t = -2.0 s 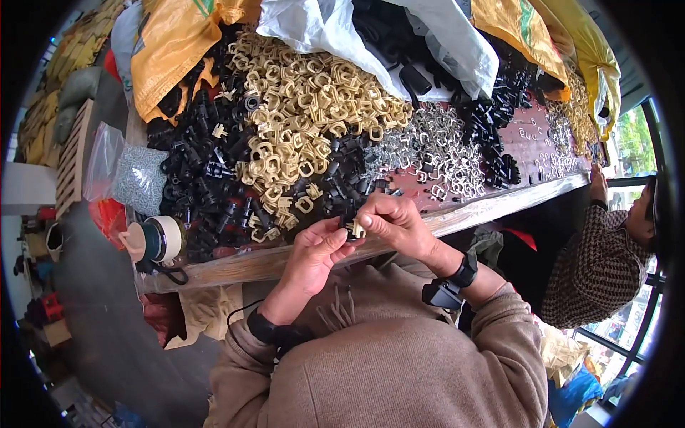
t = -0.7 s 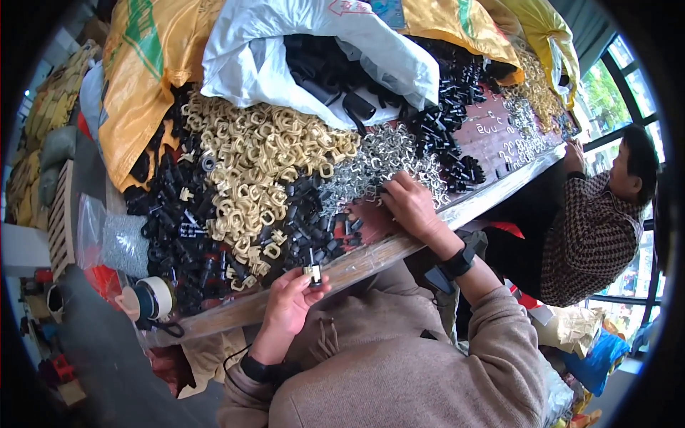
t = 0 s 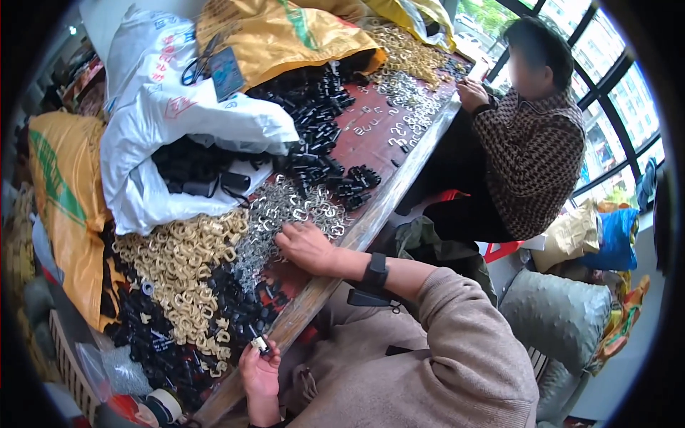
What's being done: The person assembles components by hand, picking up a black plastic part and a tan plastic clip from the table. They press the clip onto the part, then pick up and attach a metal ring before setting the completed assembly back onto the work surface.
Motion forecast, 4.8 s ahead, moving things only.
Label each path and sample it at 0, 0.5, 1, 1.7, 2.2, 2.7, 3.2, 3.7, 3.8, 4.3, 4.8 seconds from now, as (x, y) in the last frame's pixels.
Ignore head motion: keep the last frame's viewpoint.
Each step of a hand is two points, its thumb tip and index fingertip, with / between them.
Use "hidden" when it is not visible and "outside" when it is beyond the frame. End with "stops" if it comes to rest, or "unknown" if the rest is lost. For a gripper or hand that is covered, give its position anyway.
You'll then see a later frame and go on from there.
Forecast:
black plastic inner part: (259, 341) (256, 341) (255, 340) (269, 343) (274, 346) (268, 338) (262, 331) (258, 330) (258, 333) (259, 332) (241, 329)
tan plastic clip: (259, 343) (256, 343) (255, 342) (266, 337) (265, 337) (264, 336) (263, 336) (259, 333) (258, 335) (258, 335) (236, 334)
black plastic handle housing: (236, 182) (236, 182) (236, 182) (236, 182) (236, 182) (236, 182) (236, 182) (239, 180) (241, 185) (275, 177) (257, 310)
left hand: (253, 349)/(261, 337) (250, 346)/(258, 335) (247, 346)/(256, 334) (259, 341)/(262, 329) (263, 345)/(266, 333) (260, 342)/(268, 332) (254, 338)/(263, 329) (250, 335)/(256, 328) (251, 336)/(256, 330) (254, 338)/(258, 328) (231, 337)/(235, 324)
right hand: (287, 248)/(286, 243) (290, 254)/(291, 245) (291, 253)/(293, 247) (272, 328)/(265, 325) (271, 345)/(263, 339) (275, 349)/(264, 333) (271, 322)/(254, 305) (249, 189)/(246, 170) (251, 192)/(250, 174) (277, 167)/(271, 169) (262, 327)/(244, 306)

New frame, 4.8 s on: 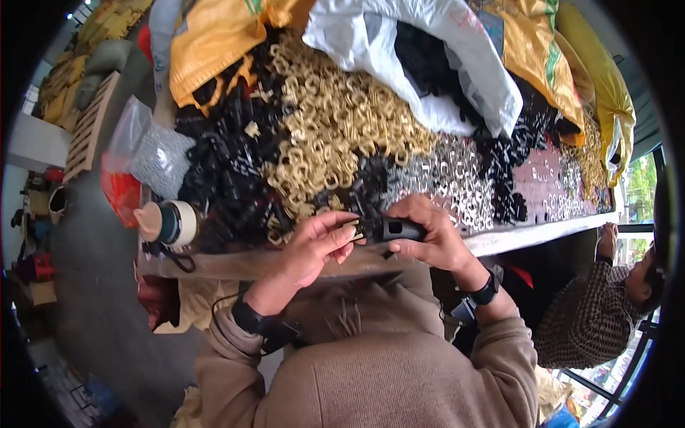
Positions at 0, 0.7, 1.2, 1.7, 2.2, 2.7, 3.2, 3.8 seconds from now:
black plastic inner part: (364, 229) (364, 256) hidden hidden hidden hidden hidden hidden
tan plastic clip: (352, 229) (360, 254) hidden hidden hidden hidden hidden hidden
black plastic handle housing: (402, 229) (385, 256) (382, 252) (395, 269) (397, 263) (487, 281) hidden hidden
left hand: (349, 229)/(356, 219) (367, 255)/(371, 249) (360, 248)/(363, 230) (374, 268)/(374, 235) (389, 283)/(393, 239) (331, 249)/(324, 216) (266, 221)/(264, 203) (269, 230)/(265, 211)
right hand: (394, 246)/(391, 214) (379, 273)/(377, 242) (379, 275)/(368, 233) (399, 307)/(361, 255) (411, 288)/(380, 250) (481, 291)/(481, 285) (482, 268)/(484, 264) (427, 203)/(429, 202)

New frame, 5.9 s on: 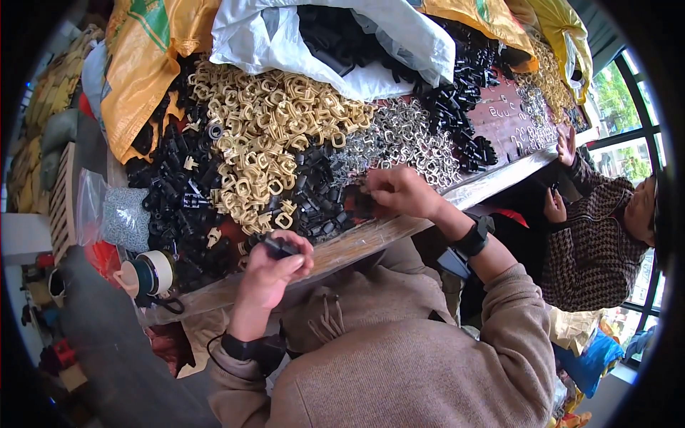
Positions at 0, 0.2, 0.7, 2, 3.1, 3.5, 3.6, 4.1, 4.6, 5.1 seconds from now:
black plastic inner part: (280, 249) (320, 242) (320, 240) (344, 229) (347, 244) (345, 234) (344, 236) (339, 235) (343, 232) (347, 245)
small metal ring: hidden hidden hidden hidden hidden hidden hidden (395, 179) (370, 224) (353, 233)
left hand: (294, 254)/(298, 231) (339, 240)/(337, 229) (338, 232)/(334, 229) (331, 232)/(341, 220) (338, 247)/(350, 237) (336, 241)/(349, 235) (333, 242)/(348, 237) (325, 239)/(340, 238) (328, 238)/(341, 233) (334, 246)/(346, 241)
right hand: (378, 194)/(378, 191) (360, 222)/(356, 224) (350, 233)/(351, 235) (361, 244)/(360, 234) (368, 245)/(365, 238) (433, 163)/(434, 156) (431, 159)/(431, 152) (397, 174)/(396, 173) (376, 222)/(369, 214) (368, 258)/(347, 248)

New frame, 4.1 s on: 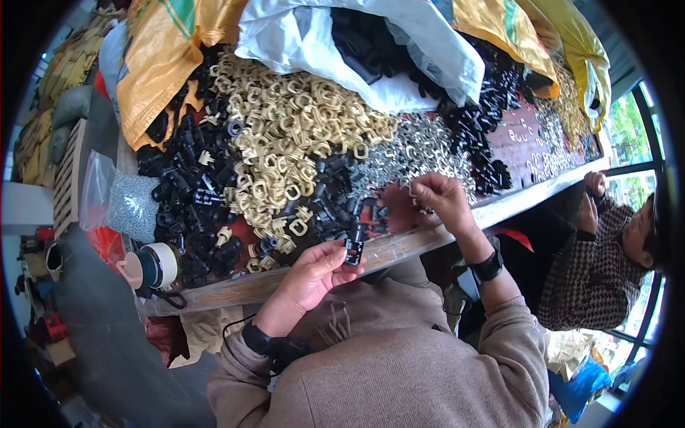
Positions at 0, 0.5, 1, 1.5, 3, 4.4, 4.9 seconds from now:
black plastic inner part: (354, 245) (359, 242) (361, 255) (350, 241) (358, 252) (337, 246) (342, 252)
small metal ring: (413, 193) (387, 237) (369, 244) (350, 252) hidden hidden hidden
left hand: (340, 248)/(354, 248) (343, 248)/(357, 243) (349, 256)/(360, 251) (337, 249)/(351, 237) (347, 257)/(359, 245) (329, 255)/(335, 246) (328, 252)/(338, 246)
right hand: (416, 188)/(414, 186) (392, 235)/(386, 227) (381, 271)/(362, 259) (375, 237)/(369, 222) (370, 261)/(372, 256) (354, 239)/(347, 238) (347, 240)/(346, 243)

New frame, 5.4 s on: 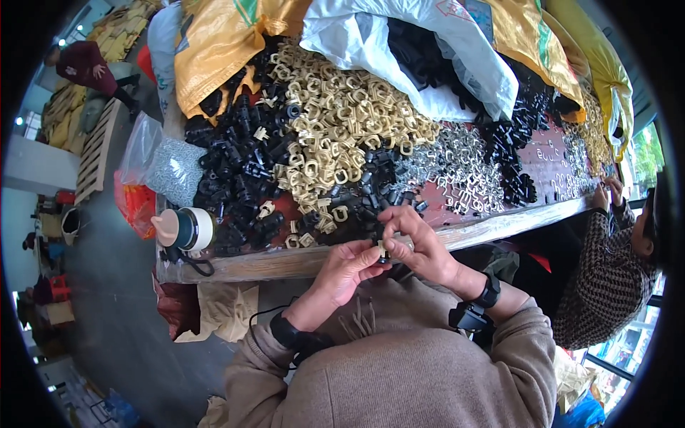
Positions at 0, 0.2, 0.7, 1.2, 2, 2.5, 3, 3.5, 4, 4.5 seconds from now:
black plastic inner part: (383, 253) (383, 252) (376, 239) (360, 221) (373, 220) (381, 229) (386, 236) (385, 238) (364, 229) (359, 227)
tan plastic clip: (382, 249) (381, 244) (375, 241) (361, 227) (372, 226) (380, 235) (384, 237) (384, 239) (365, 234) (362, 231)
small dark plastic button: hidden hidden hidden hidden (389, 214) (389, 238) (390, 233) hidden hidden hidden
black plastic handle housing: hidden hidden hidden hidden hidden hidden hidden hidden (442, 78) (439, 143)
left hand: (372, 248)/(381, 247) (372, 247)/(381, 247) (372, 242)/(377, 242) (361, 230)/(363, 222) (369, 227)/(374, 222) (375, 237)/(380, 230) (380, 241)/(386, 234) (380, 241)/(389, 238) (364, 230)/(369, 222) (360, 230)/(362, 221)
right hand: (388, 243)/(390, 237) (387, 241)/(389, 238) (399, 223)/(402, 214) (399, 203)/(398, 195) (393, 220)/(386, 213) (398, 239)/(393, 236) (391, 242)/(390, 225) (401, 246)/(398, 228) (446, 93)/(441, 79) (443, 155)/(442, 134)

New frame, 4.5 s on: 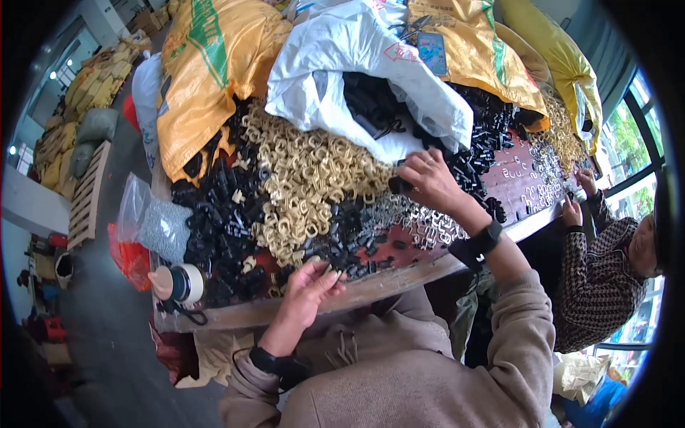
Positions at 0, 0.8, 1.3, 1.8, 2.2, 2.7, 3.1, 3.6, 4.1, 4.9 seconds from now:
black plastic inner part: (333, 272) (349, 281) hidden hidden hidden hidden hidden hidden hidden hidden
black plastic handle housing: (401, 184) (365, 282) (373, 305) (374, 295) (450, 294) hidden hidden hidden hidden hidden
black plastic inner part: hidden hidden hidden hidden hidden hidden (256, 247) (281, 253) (344, 262) (331, 271)
left hand: (334, 274)/(335, 266) (356, 283)/(358, 272) (359, 296)/(349, 264) (366, 307)/(360, 266) (362, 303)/(358, 268) (261, 256)/(256, 244) (257, 250)/(254, 238) (266, 254)/(272, 246) (346, 269)/(349, 262) (347, 271)/(349, 273)
right hand: (408, 195)/(403, 176) (365, 296)/(360, 270) (372, 334)/(340, 289) (370, 310)/(354, 289) (445, 308)/(441, 296) (457, 302)/(460, 300) (401, 238)/(399, 232) (403, 237)/(403, 232) (361, 270)/(360, 257) (357, 278)/(357, 272)

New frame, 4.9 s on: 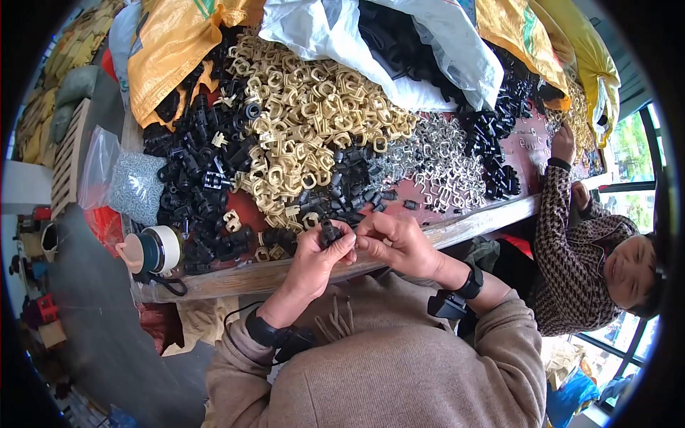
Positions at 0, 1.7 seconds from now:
black plastic inner part: (331, 234) (360, 241)

